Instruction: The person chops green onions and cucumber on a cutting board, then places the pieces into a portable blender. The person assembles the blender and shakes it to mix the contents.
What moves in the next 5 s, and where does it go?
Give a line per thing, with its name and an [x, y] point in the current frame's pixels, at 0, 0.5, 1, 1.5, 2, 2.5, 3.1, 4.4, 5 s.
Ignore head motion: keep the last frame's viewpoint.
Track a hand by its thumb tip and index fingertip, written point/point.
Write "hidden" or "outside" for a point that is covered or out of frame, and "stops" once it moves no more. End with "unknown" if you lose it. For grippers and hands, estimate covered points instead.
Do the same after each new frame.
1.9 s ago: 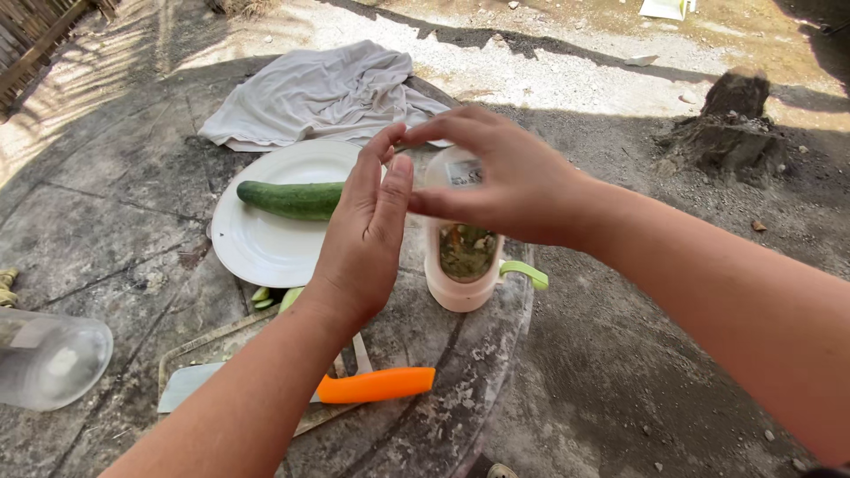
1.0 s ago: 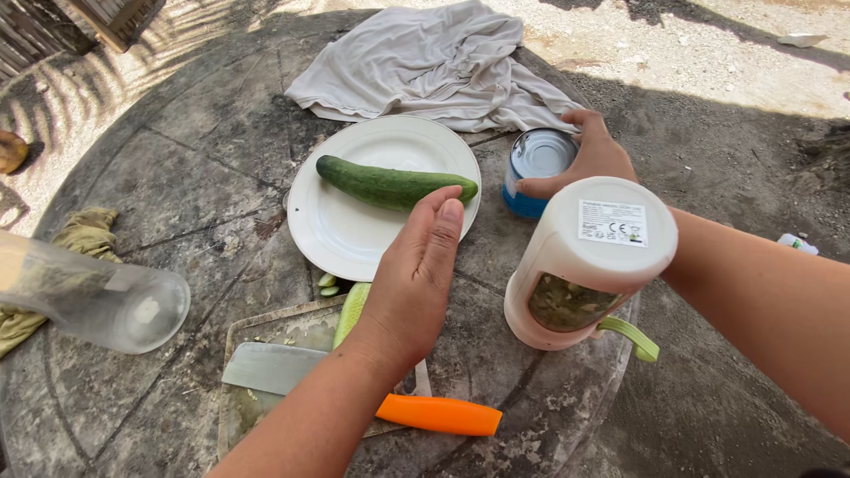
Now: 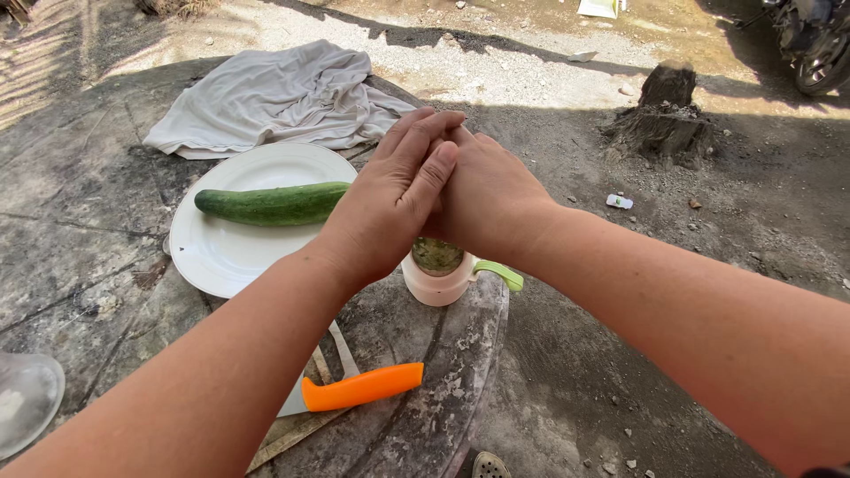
white portable blender with green strap: [438, 242] [429, 244] [454, 217] [469, 283] [445, 258] [445, 333] [429, 263] [401, 261] [400, 255]
left hand: [447, 148]/[457, 115] [440, 156]/[449, 120] [369, 147]/[380, 130] [375, 171]/[390, 151] [408, 180]/[424, 154] [431, 246]/[462, 296] [435, 255]/[402, 197] [403, 149]/[429, 146] [381, 111]/[390, 88]
right hand: [403, 215]/[423, 174] [406, 210]/[421, 164] [468, 152]/[485, 128] [459, 181]/[466, 165] [409, 215]/[425, 132] [442, 214]/[433, 254] [448, 253]/[419, 195] [382, 208]/[385, 209] [350, 199]/[353, 182]

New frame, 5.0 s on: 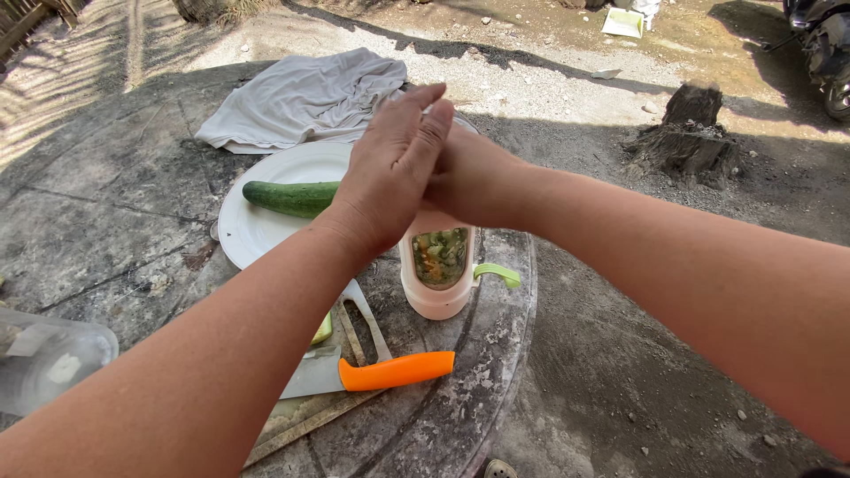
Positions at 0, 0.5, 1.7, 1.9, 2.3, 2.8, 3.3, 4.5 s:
white portable blender with green strap: [440, 242] [447, 242] [437, 222] [447, 224] [432, 222] [428, 219] stops
left hand: [440, 105]/[444, 86] [491, 190]/[454, 167] [446, 150]/[411, 147] [461, 153]/[425, 145] [445, 149]/[408, 139] [437, 147]/[402, 142] [428, 143]/[394, 138] [431, 141]/[400, 140]
right hand: [397, 187]/[398, 172] [507, 295]/[493, 290] [425, 300]/[477, 252] [421, 299]/[472, 258] [419, 299]/[480, 246] stops

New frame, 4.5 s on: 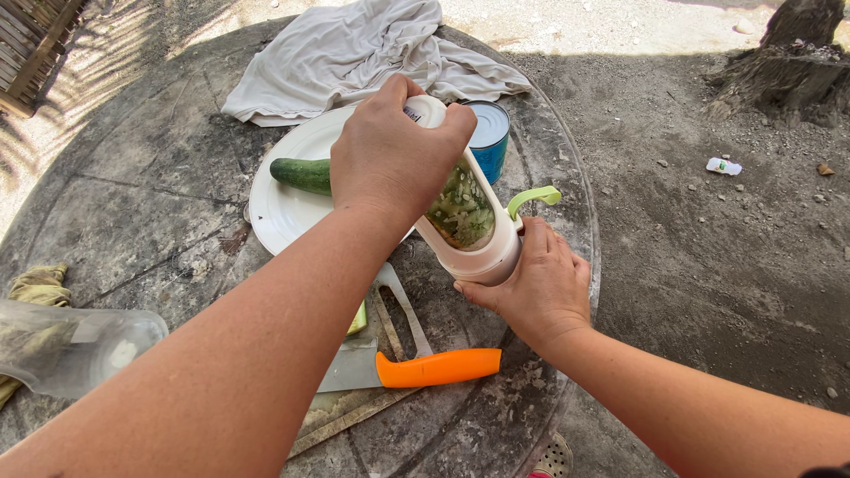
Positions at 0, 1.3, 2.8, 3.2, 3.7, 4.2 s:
white portable blender with green strap: [460, 200] [461, 197] [432, 197] [424, 199] [417, 226] [405, 245]
left hand: [460, 114]/[424, 113] [464, 109]/[426, 103] [397, 111]/[381, 120] [368, 113]/[366, 133] [337, 163]/[348, 181] [321, 196]/[345, 209]
right hand: [456, 293]/[518, 225] [455, 290]/[525, 224] [455, 287]/[509, 220] [463, 282]/[509, 214] [474, 291]/[500, 212] [473, 299]/[487, 206]

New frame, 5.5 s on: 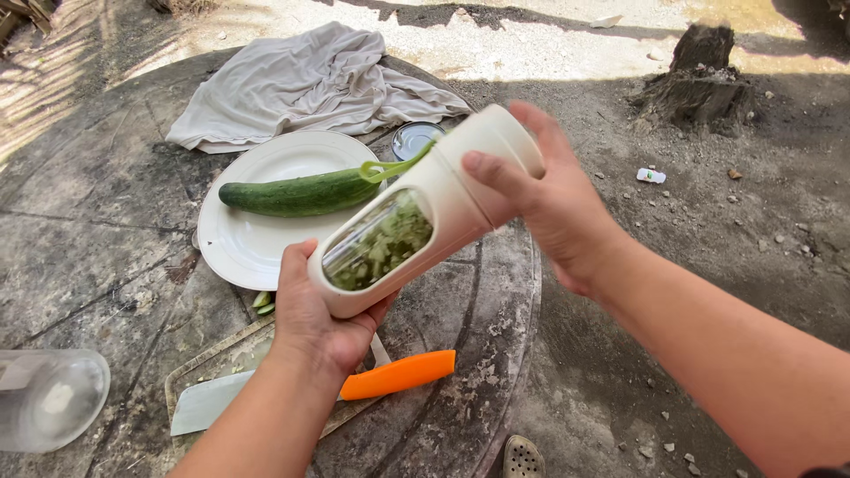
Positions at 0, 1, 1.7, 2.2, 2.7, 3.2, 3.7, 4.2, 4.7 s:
white portable blender with green strap: [425, 212] [510, 184] [468, 225] [433, 160] [425, 243] [418, 207] [482, 222] [470, 232] [465, 250]
left hand: [312, 236]/[355, 230] [229, 183]/[284, 183] [235, 186]/[302, 197] [461, 148]/[412, 79] [386, 184]/[397, 177] [452, 220]/[399, 143] [332, 110]/[343, 110] [338, 156]/[379, 163] [342, 157]/[385, 161]
right hand: [459, 166]/[499, 112] [601, 133]/[570, 140] [557, 170]/[537, 167] [509, 215]/[462, 242] [430, 253]/[463, 182] [475, 252]/[518, 193] [445, 246]/[471, 191] [438, 225]/[465, 186] [428, 240]/[461, 193]

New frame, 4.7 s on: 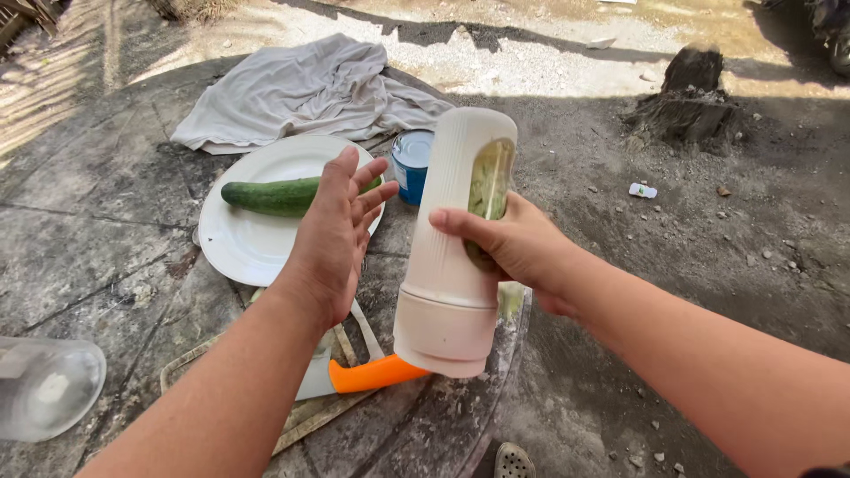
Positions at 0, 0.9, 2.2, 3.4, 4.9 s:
white portable blender with green strap: [458, 242] [443, 268] [469, 266] [465, 230] [257, 245]
left hand: [346, 149]/[385, 159] [417, 187]/[425, 189] [348, 155]/[373, 166] [370, 146]/[417, 166] [279, 235]/[268, 214]
right hand: [425, 229]/[456, 190] [417, 271]/[421, 226] [448, 221]/[446, 237] [448, 214]/[472, 179] [380, 286]/[310, 312]

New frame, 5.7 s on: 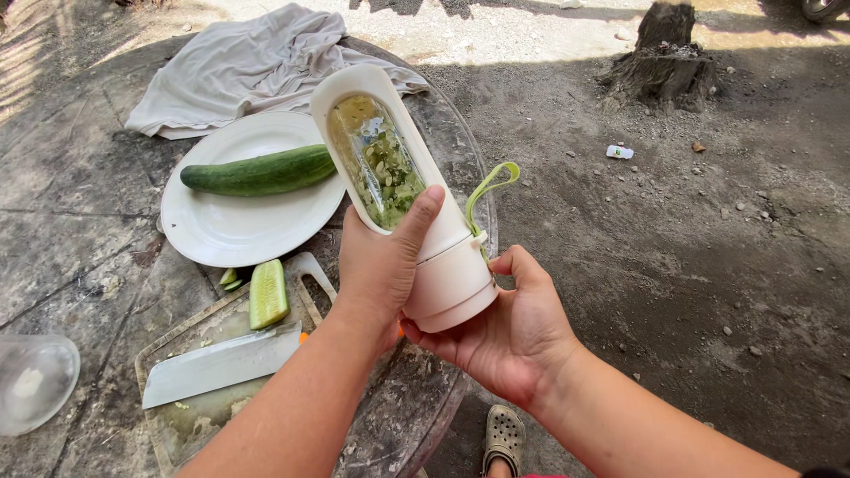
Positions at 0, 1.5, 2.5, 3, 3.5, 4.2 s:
white portable blender with green strap: [405, 202] [447, 206] [350, 274] [358, 276] [413, 245] [355, 274]
left hand: [435, 192]/[405, 190] [482, 204]/[449, 197] [367, 302]/[374, 265] [373, 307]/[381, 270] [401, 361]/[311, 228] [188, 260]/[292, 256]
right hand: [490, 257]/[420, 269] [526, 269]/[459, 268] [424, 366]/[375, 340] [426, 373]/[379, 341] [444, 318]/[389, 287] [455, 263]/[471, 209]

